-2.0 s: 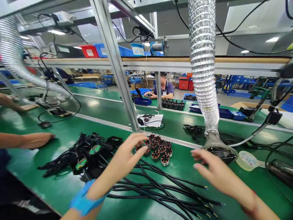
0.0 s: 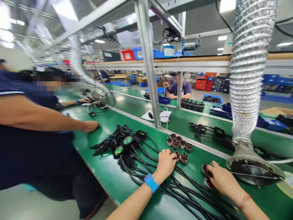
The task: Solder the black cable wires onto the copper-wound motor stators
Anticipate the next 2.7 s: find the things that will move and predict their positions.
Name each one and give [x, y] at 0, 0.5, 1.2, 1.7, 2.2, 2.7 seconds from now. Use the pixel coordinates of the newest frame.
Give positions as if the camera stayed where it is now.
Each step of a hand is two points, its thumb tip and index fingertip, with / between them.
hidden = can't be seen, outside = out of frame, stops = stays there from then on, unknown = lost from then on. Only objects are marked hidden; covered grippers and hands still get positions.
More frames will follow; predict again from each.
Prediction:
bunch of copper-wound motor stators: [208, 176] outside outside outside stops
bunch of copper-wound motor stators: [184, 158] [184, 158] [184, 158] [189, 159] [186, 153] [217, 184]
pair of copper-wound motor stators: [174, 156] [176, 160] [177, 161] [172, 156] [173, 156] [178, 160]
left hand: [175, 160]/[176, 159] [177, 165]/[179, 165] [177, 165]/[177, 163] [173, 161]/[175, 159] [173, 160]/[175, 158] [178, 164]/[180, 163]
right hand: [213, 176]/[206, 173] outside outside [192, 158]/[192, 156] [184, 151]/[187, 148] [219, 184]/[215, 182]

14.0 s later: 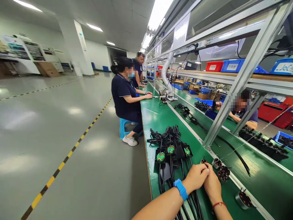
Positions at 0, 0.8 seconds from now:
thin silver solder wire: [225, 156] [214, 144]
left hand: [208, 172]/[206, 177] [187, 168]/[182, 176]
right hand: [206, 171]/[204, 165] [205, 175]/[205, 172]

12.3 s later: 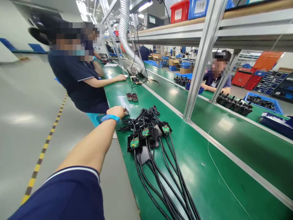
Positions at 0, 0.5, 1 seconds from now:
bundle of black cables with circuit housings: [149, 150] [149, 150] [154, 159]

